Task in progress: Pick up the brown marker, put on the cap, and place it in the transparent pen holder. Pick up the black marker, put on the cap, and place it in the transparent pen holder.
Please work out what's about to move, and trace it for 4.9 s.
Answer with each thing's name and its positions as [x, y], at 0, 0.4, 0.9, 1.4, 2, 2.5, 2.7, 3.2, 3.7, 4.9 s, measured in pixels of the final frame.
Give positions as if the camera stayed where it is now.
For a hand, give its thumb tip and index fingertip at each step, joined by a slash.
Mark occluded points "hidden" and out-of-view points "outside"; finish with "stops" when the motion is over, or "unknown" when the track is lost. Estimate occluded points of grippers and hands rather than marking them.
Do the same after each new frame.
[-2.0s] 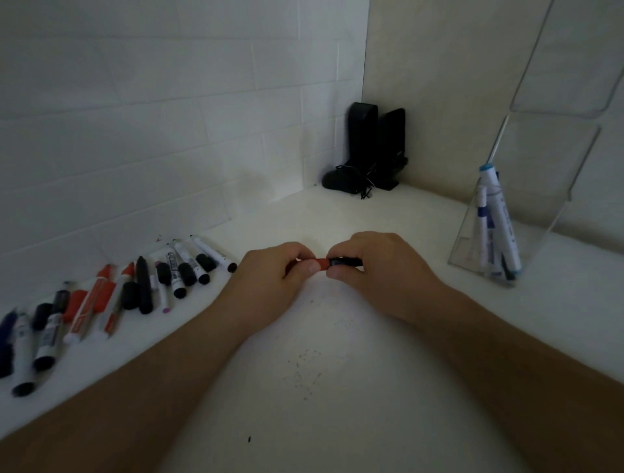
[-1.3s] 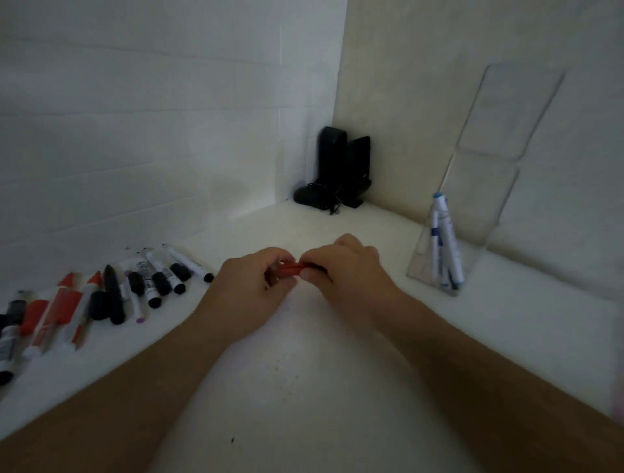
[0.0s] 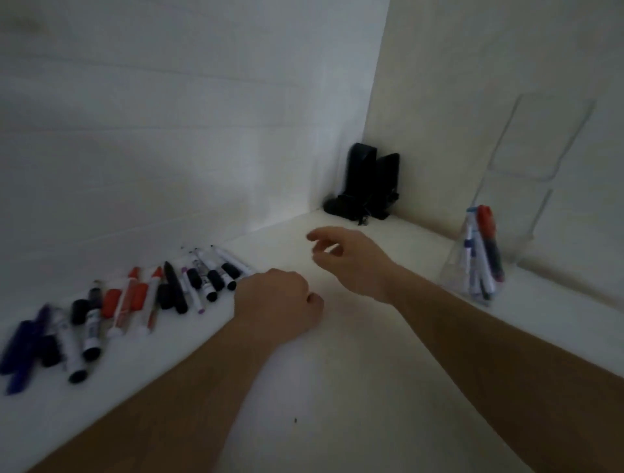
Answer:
white-bodied black marker: [218, 269] [218, 269] [338, 279] [360, 268] [360, 263] [350, 267] [350, 267] [354, 273] [357, 283] [528, 245]
black marker cap: [231, 270] [231, 270] [327, 286] [327, 292] [316, 272] [289, 239] [308, 249] [324, 262] [328, 280] [509, 227]
left hand: [316, 287]/[292, 304] [323, 306]/[295, 315] [322, 293]/[319, 272] [329, 293]/[336, 288] [318, 266]/[320, 261] [289, 239]/[301, 238] [299, 247]/[304, 246] [317, 264]/[317, 258] [319, 283]/[326, 277] [536, 276]/[504, 221]
right hand: [313, 254]/[306, 239] [235, 271]/[218, 258] [325, 295]/[333, 289] [356, 282]/[352, 273] [362, 259]/[369, 265] [350, 266]/[353, 272] [349, 268]/[355, 271] [348, 277]/[352, 272] [352, 284]/[358, 289] [504, 227]/[501, 216]

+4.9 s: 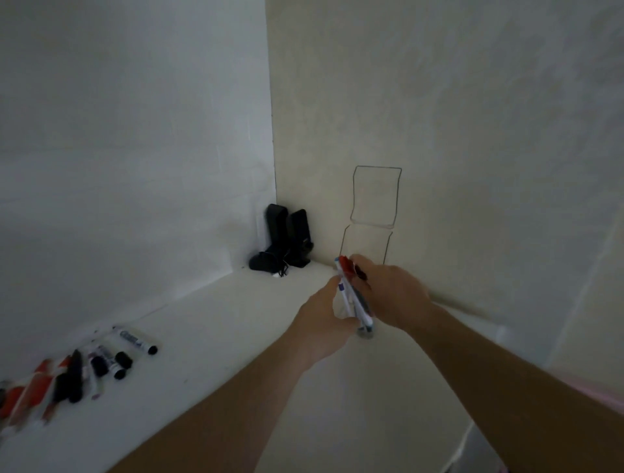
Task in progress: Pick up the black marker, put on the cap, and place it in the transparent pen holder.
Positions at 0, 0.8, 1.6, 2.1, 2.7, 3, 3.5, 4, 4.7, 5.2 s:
black marker cap: [360, 272] [365, 286] stops
white-bodied black marker: [136, 340] [136, 340] [209, 326] [207, 334] [189, 347] [186, 351] [196, 350] [197, 357] [350, 227] [371, 290]
black marker cap: [124, 360] [124, 360] [138, 340] [147, 345] [145, 347] [147, 349] [169, 354] [172, 363] [338, 216] [361, 279]
left hand: [364, 315]/[346, 271] [101, 372]/[103, 345] [143, 343]/[154, 330] [144, 356]/[151, 335] [137, 353]/[150, 339] [139, 354]/[153, 341] [160, 355]/[159, 352] [164, 367]/[165, 362] [266, 323]/[268, 317] [352, 300]/[348, 262]
right hand: [352, 274]/[355, 264] [146, 347]/[141, 328] [220, 338]/[214, 314] [209, 339]/[206, 339] [184, 349]/[184, 349] [178, 354]/[181, 348] [185, 354]/[188, 349] [181, 357]/[206, 362] [333, 229]/[333, 216] [353, 279]/[360, 283]

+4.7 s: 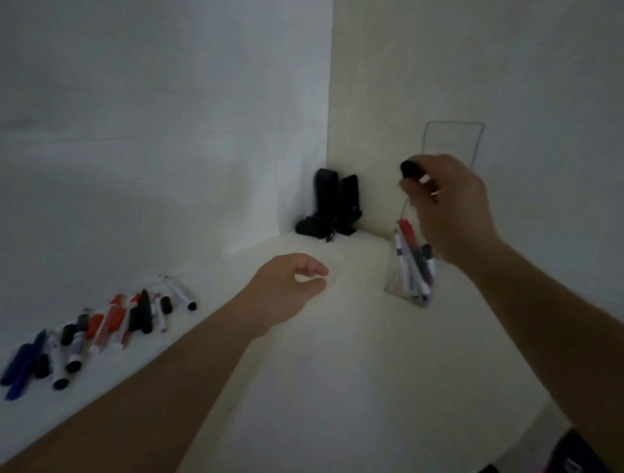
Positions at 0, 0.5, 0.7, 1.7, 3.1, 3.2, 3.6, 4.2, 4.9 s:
white-bodied black marker: [425, 181] [429, 257] [427, 263] stops
black marker cap: [411, 170] [420, 245] [422, 248] stops
white-bodied black marker: [181, 295] [181, 295] [181, 295] [181, 295] [258, 271] [252, 277] [254, 284] [258, 291] [258, 296]
black marker cap: [167, 304] [167, 304] [167, 304] [167, 304] [214, 280] [215, 282] [224, 287] [237, 295] [244, 297]
left hand: [324, 278]/[327, 272] [413, 264]/[410, 225] [409, 263]/[416, 234] [164, 305]/[165, 293] [211, 293]/[215, 273] [211, 295]/[218, 275] [216, 297]/[222, 279] [226, 299]/[227, 298] [241, 300]/[239, 301]
right hand: [404, 184]/[403, 171] [413, 244]/[418, 250] [415, 259]/[418, 233] [202, 307]/[200, 279] [258, 272]/[251, 270] [246, 272]/[242, 276] [241, 283]/[245, 277] [244, 287]/[244, 287] [251, 291]/[239, 293]

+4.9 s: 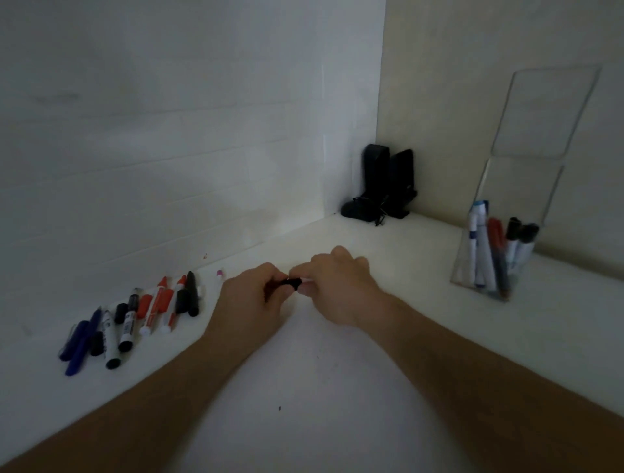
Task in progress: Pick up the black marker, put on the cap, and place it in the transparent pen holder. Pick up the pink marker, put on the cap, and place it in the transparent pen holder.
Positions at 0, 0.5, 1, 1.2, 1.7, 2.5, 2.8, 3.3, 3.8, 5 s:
white-bodied black marker: [307, 282] [518, 178] hidden hidden hidden hidden hidden hidden hidden hidden
black marker cap: [292, 283] [532, 141] hidden hidden hidden hidden hidden hidden hidden hidden
thin white and pink marker: [220, 277] [220, 277] [220, 277] [220, 277] [220, 277] [300, 273] [300, 272] [295, 280] [289, 292] [282, 297]
small white marker cap: [200, 292] [200, 292] [200, 292] hidden hidden hidden hidden [254, 288] [258, 293] [264, 297]
left hand: [289, 286]/[287, 286] [480, 229]/[487, 194] [474, 267]/[493, 213] [400, 282]/[417, 251] [172, 287]/[182, 276] [236, 278]/[234, 275] [253, 286]/[251, 286] [253, 292]/[258, 286] [261, 294]/[265, 289] [268, 300]/[266, 294]
right hand: [300, 276]/[287, 278] [531, 151]/[525, 136] [515, 209]/[507, 228] [505, 212]/[491, 183] [210, 295]/[209, 277] [307, 276]/[300, 281] [311, 278]/[303, 274] [285, 278]/[292, 282] [279, 292]/[283, 288] [276, 291]/[274, 290]

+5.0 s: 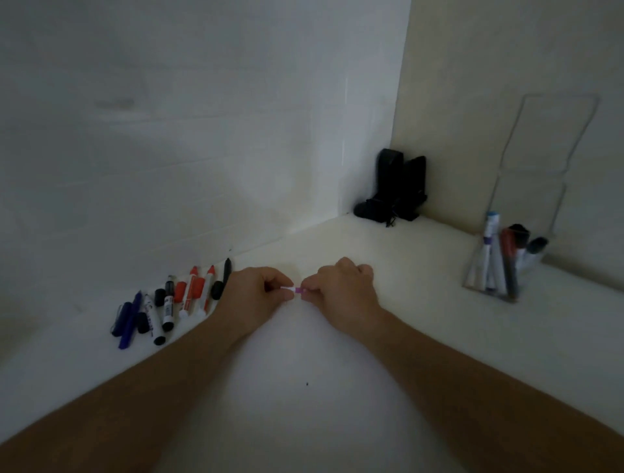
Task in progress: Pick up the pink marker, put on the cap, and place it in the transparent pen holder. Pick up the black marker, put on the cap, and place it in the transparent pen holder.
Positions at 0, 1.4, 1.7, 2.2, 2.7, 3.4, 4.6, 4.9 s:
all-black marker: [227, 271] [227, 271] [227, 271] [237, 272] [308, 275] [301, 285] [302, 282] [304, 289]
slim black marker cap: [216, 290] [216, 290] [216, 290] [215, 288] [266, 275] [272, 285] [274, 284] [276, 288]
left hand: [293, 293]/[291, 287] [343, 274]/[355, 264] [205, 270]/[223, 266] [222, 285]/[221, 284] [263, 282]/[269, 268] [275, 292]/[282, 277] [270, 289]/[273, 286] [273, 290]/[274, 285]
right hand: [301, 285]/[298, 284] [423, 245]/[408, 236] [278, 289]/[267, 278] [242, 284]/[242, 290] [315, 278]/[304, 274] [297, 290]/[294, 282] [299, 283]/[297, 283] [296, 290]/[292, 290]

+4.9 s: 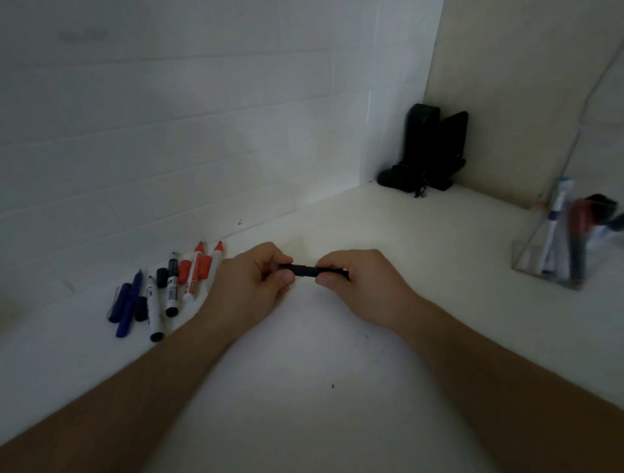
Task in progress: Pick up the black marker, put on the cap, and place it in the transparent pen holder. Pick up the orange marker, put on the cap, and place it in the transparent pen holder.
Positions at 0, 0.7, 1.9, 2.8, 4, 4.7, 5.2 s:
all-black marker: [329, 272] outside hidden hidden hidden hidden hidden
slim black marker cap: [294, 269] outside hidden hidden hidden hidden hidden
white-bodied orange marker: [215, 266] [215, 266] [215, 266] [322, 259] [338, 267] [334, 264] [421, 230]
orange marker cap: [204, 267] [204, 267] [204, 267] [229, 278] [305, 268] [303, 265] [397, 210]
left hand: [290, 271]/[291, 265] [585, 199]/[602, 169] [200, 251]/[212, 253] [224, 268]/[235, 269] [314, 275]/[308, 257] [300, 264]/[305, 260] [335, 272]/[336, 273]
right hand: [318, 272]/[312, 271] outside [277, 279]/[262, 262] [312, 267]/[320, 256] [323, 268]/[325, 254] [320, 266]/[321, 261] [412, 221]/[413, 226]

